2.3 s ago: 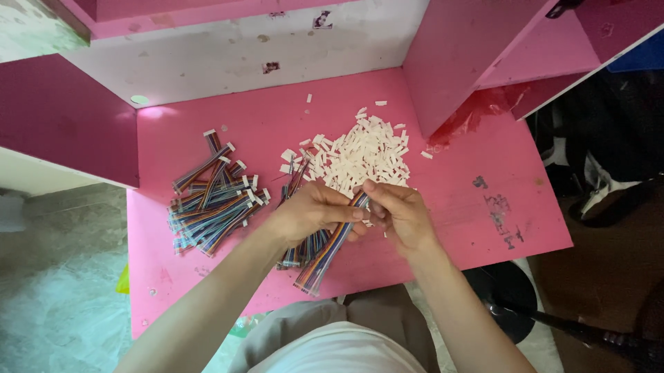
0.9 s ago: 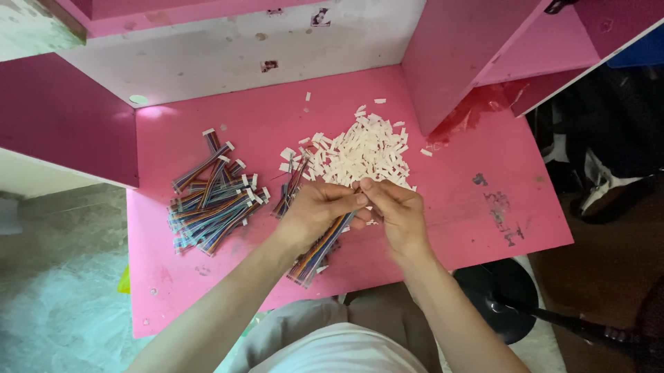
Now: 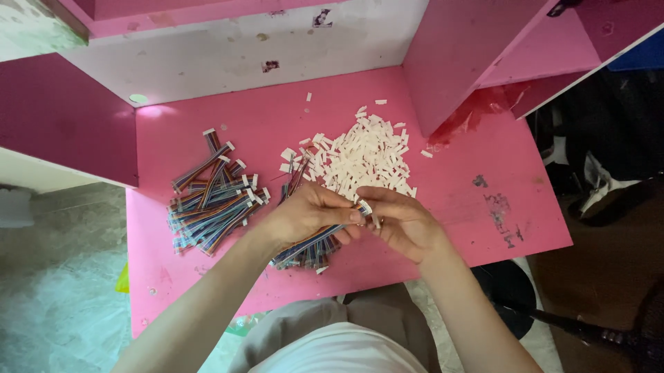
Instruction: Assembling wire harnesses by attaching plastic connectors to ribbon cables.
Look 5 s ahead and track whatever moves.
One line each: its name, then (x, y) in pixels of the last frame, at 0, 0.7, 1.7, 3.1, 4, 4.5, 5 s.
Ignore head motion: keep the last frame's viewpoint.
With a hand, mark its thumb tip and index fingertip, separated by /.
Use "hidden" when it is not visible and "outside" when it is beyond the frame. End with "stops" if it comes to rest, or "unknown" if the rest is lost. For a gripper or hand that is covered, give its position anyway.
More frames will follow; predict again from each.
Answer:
rainbow ribbon cable: (316, 236) (312, 239) (307, 235) (309, 238) (320, 229) (324, 221) (161, 117)
white plastic connector: (364, 207) (367, 224) (364, 219) (363, 219) (361, 216) (357, 212) (182, 82)
left hand: (355, 216)/(360, 220) (354, 230)/(360, 232) (345, 227)/(348, 229) (350, 231)/(347, 232) (344, 214)/(345, 226) (340, 219)/(338, 229) (263, 203)/(252, 179)
right hand: (374, 211)/(364, 191) (371, 226)/(359, 214) (371, 219)/(362, 207) (366, 218)/(364, 214) (357, 218)/(358, 212) (355, 219)/(353, 210) (388, 194)/(388, 182)

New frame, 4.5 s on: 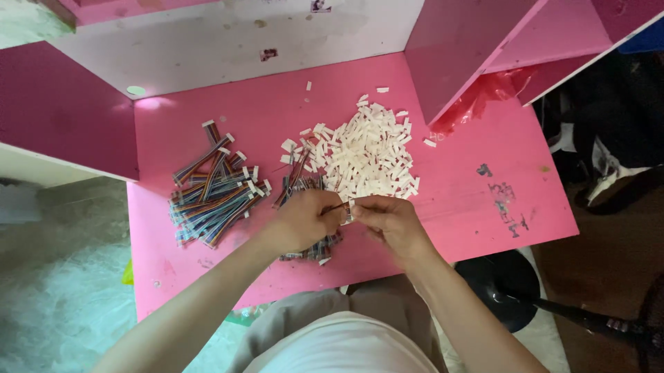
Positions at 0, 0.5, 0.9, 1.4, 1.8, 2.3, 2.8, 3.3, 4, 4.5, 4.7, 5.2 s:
rainbow ribbon cable: (316, 220) (37, 178) stops
white plastic connector: (351, 210) (162, 154) stops
rainbow ribbon cable: hidden hidden hidden hidden hidden hidden (311, 154) (308, 149) (312, 208) (314, 224) (309, 230) (304, 232)
handful of white connectors: hidden hidden hidden hidden (424, 134) (423, 134) (403, 145) (361, 222) (392, 211) (360, 181) (355, 185) (352, 186)
left hand: (339, 214)/(337, 225) (262, 198)/(250, 174) (280, 297)/(275, 278) (298, 256)/(299, 248) (324, 233)/(328, 213) (258, 171)/(262, 168) (300, 206)/(310, 199) (322, 201)/(333, 197) (315, 147)/(322, 146) (339, 179)/(339, 186) (332, 178)/(331, 185) (323, 177)/(324, 189)
right hand: (354, 215)/(353, 205) (388, 189)/(389, 176) (407, 164)/(405, 152) (398, 153)/(394, 147) (441, 110)/(434, 111) (422, 102)/(424, 100) (395, 109)/(385, 103) (328, 209)/(333, 218) (368, 176)/(355, 194) (328, 144)/(341, 169) (327, 154)/(337, 173) (321, 148)/(328, 172)

